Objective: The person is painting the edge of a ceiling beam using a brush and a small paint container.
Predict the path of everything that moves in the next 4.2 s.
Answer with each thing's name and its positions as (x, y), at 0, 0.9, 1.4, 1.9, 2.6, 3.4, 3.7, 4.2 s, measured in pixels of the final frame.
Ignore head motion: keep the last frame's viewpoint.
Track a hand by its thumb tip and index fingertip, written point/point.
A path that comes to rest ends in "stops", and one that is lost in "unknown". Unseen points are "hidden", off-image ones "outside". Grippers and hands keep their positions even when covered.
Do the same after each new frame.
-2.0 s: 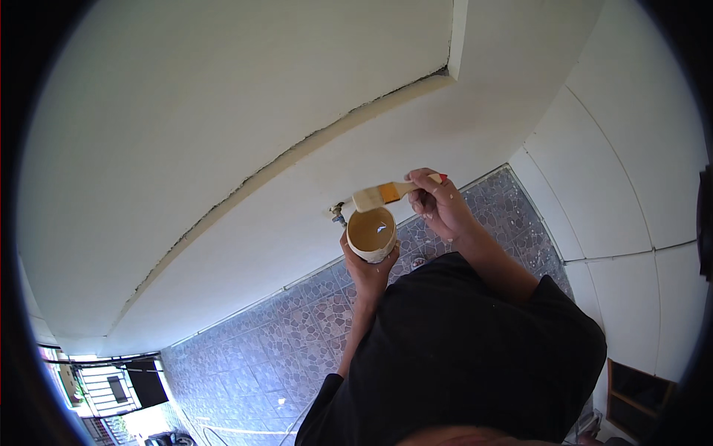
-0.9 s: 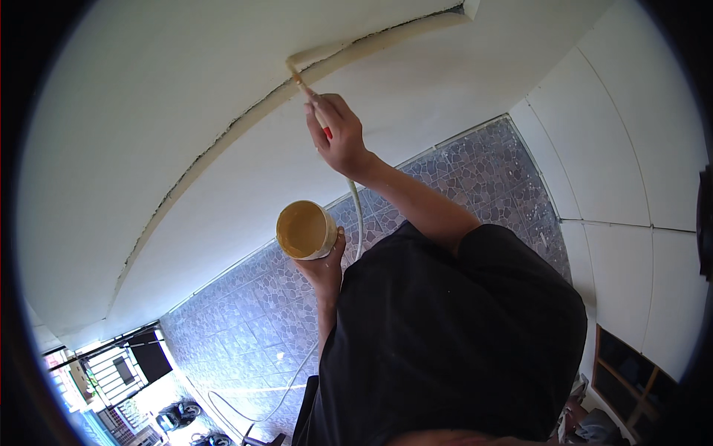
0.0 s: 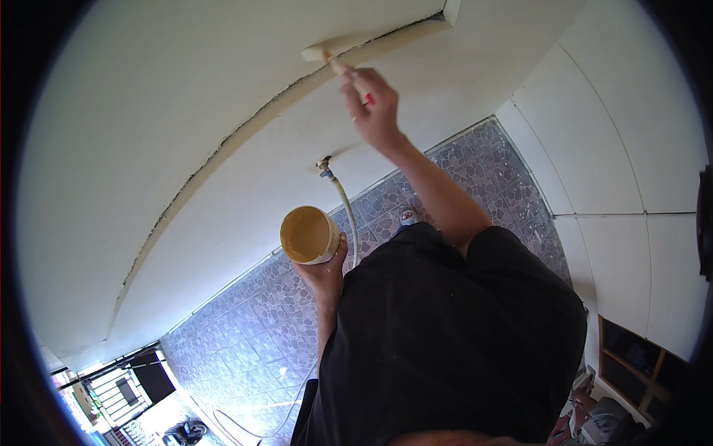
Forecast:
wooden paintbrush with red tip: (343, 70) (418, 25) (383, 24) (340, 34) outside outside (325, 8) (269, 104)
right hand: (348, 79)/(346, 67) (409, 34)/(409, 28) (383, 32)/(381, 27) (347, 41)/(347, 36) (392, 3)/outside outside (330, 15)/(329, 10) (275, 114)/(272, 104)

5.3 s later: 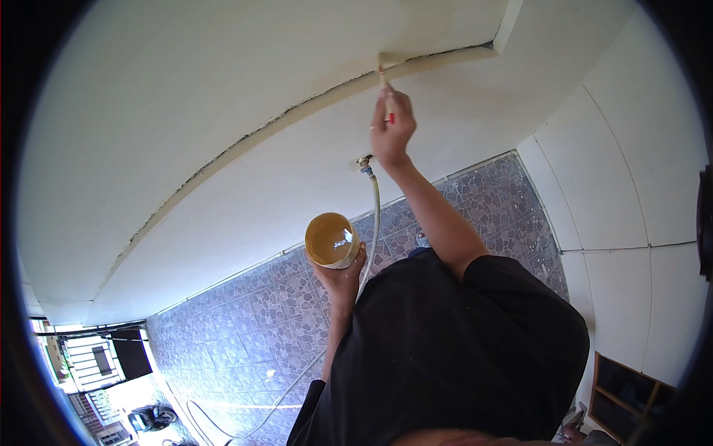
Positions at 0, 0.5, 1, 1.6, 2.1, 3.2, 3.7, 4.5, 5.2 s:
wooden paintbrush with red tip: (385, 87) (418, 76) (393, 70) (386, 81) (363, 81) (483, 142) (481, 165) (494, 231) (493, 272)
small white paint container: (332, 241) (344, 234) (347, 226) (339, 230) (345, 228) (442, 178) (454, 189) (462, 242) (456, 264)
left hand: (364, 247)/(327, 233) (374, 243)/(335, 227) (374, 231)/(353, 224) (372, 236)/(334, 223) (377, 235)/(341, 221) (457, 196)/(423, 165) (473, 202)/(439, 172) (476, 256)/(440, 236) (476, 275)/(438, 258)
right hand: (377, 97)/(379, 88) (404, 82)/(406, 76) (391, 74)/(390, 66) (389, 87)/(389, 78) (372, 91)/(371, 82) (478, 135)/(488, 146) (475, 163)/(482, 167) (485, 232)/(497, 230) (488, 280)/(490, 270)

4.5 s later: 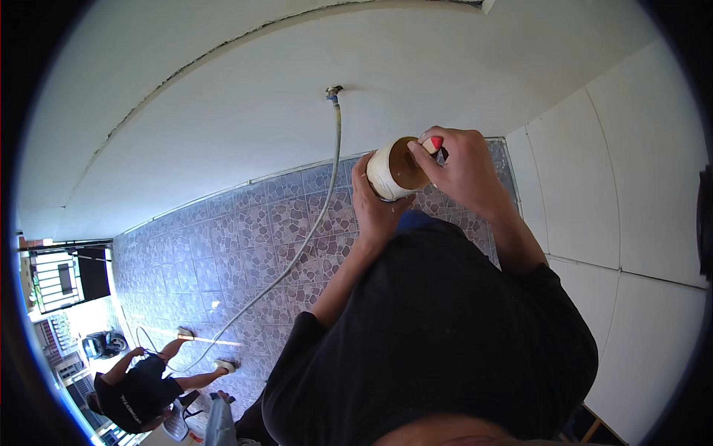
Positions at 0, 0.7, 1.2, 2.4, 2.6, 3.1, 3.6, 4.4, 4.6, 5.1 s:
wooden paintbrush with red tip: (424, 151) (411, 188) (412, 194) (423, 165) (420, 156) (393, 92) (401, 48) hidden hidden hidden
small white paint container: (398, 169) (387, 192) (386, 195) (378, 184) (374, 177) (355, 127) (358, 92) (322, 104) (318, 104) (317, 107)
left hand: (413, 191)/(374, 154) (409, 212)/(368, 179) (403, 215)/(362, 183) (399, 206)/(361, 177) (393, 198)/(355, 170) (377, 147)/(337, 123) (380, 107)/(340, 86) (344, 120)/(307, 99) (338, 120)/(301, 100) unknown
right hand: (413, 146)/(430, 151) (403, 194)/(410, 187) (404, 196)/(411, 189) (441, 149)/(438, 164) (417, 147)/(420, 153) (392, 80)/(393, 89) (406, 39)/(404, 43) unknown

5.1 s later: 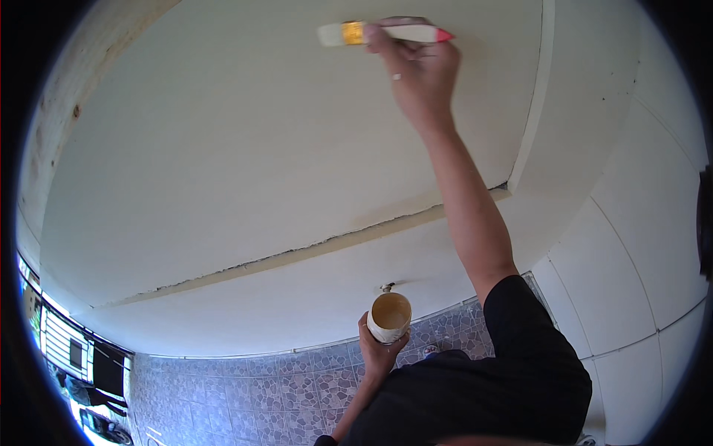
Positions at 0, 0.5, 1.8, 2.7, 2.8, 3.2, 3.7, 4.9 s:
wooden paintbrush with red tip: (383, 33) (435, 45) (435, 14) (507, 59) (487, 54) (291, 87) (301, 60) (496, 25)
right hand: (388, 27)/(394, 26) (422, 46)/(425, 38) (427, 10)/(431, 16) (485, 47)/(487, 49) (468, 49)/(471, 48) (291, 87)/(298, 85) (305, 67)/(298, 57) (483, 16)/(486, 19)

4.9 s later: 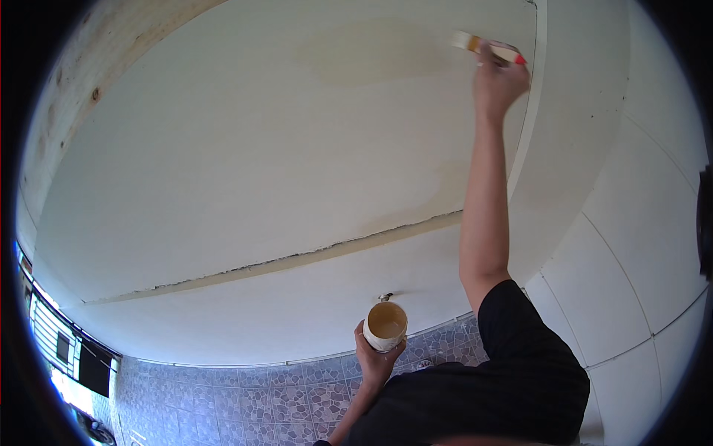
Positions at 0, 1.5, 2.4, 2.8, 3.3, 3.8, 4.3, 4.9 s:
wooden paintbrush with red tip: (489, 49) (472, 170) (465, 291) (444, 307) (445, 307) (450, 304) (462, 302) (469, 290)
small white paint container: (385, 327) (399, 324) (425, 316) (422, 321) (424, 319) (429, 321) (430, 319) (435, 313)
left hand: (404, 339)/(369, 321) (418, 337)/(386, 316) (437, 334)/(406, 303) (438, 334)/(404, 305) (439, 333)/(405, 303) (443, 335)/(411, 304) (440, 334)/(411, 304) (443, 333)/(418, 300)
right hand: (478, 41)/(481, 44) (464, 172)/(466, 171) (460, 293)/(463, 291) (434, 312)/(443, 307) (438, 314)/(445, 308) (443, 309)/(446, 304) (455, 307)/(460, 302) (467, 285)/(469, 285)

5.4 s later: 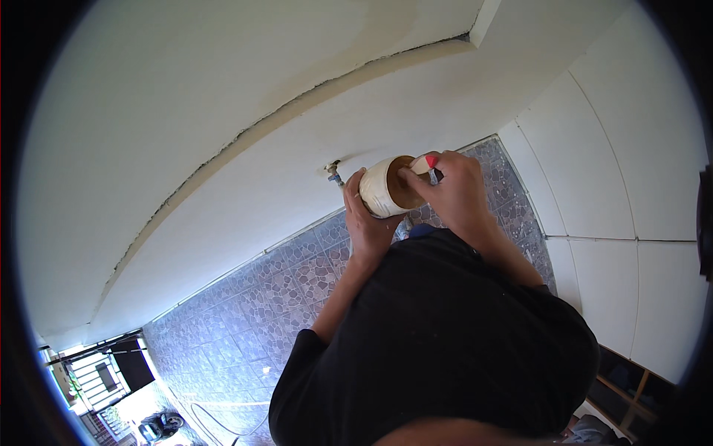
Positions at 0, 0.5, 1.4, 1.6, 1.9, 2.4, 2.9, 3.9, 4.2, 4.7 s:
wooden paintbrush with red tip: (418, 167) (419, 168) (427, 173) (430, 171) (436, 155) (433, 140) (463, 20) hidden hidden hidden
small white paint container: (391, 186) (388, 189) (386, 190) (389, 191) (388, 180) (380, 178) (376, 170) (368, 180) stops
left hand: (406, 206)/(366, 172) (404, 206)/(360, 174) (400, 213)/(361, 177) (401, 215)/(362, 178) (400, 207)/(362, 172) (403, 198)/(361, 172) (402, 190)/(359, 164) (399, 197)/(355, 174) (398, 202)/(353, 179) (402, 203)/(357, 180)
right hand: (407, 173)/(423, 168) (406, 172)/(417, 164) (418, 174)/(425, 172) (424, 169)/(428, 168) (444, 144)/(439, 149) (447, 132)/(436, 136) (474, 17)/(462, 10) unknown

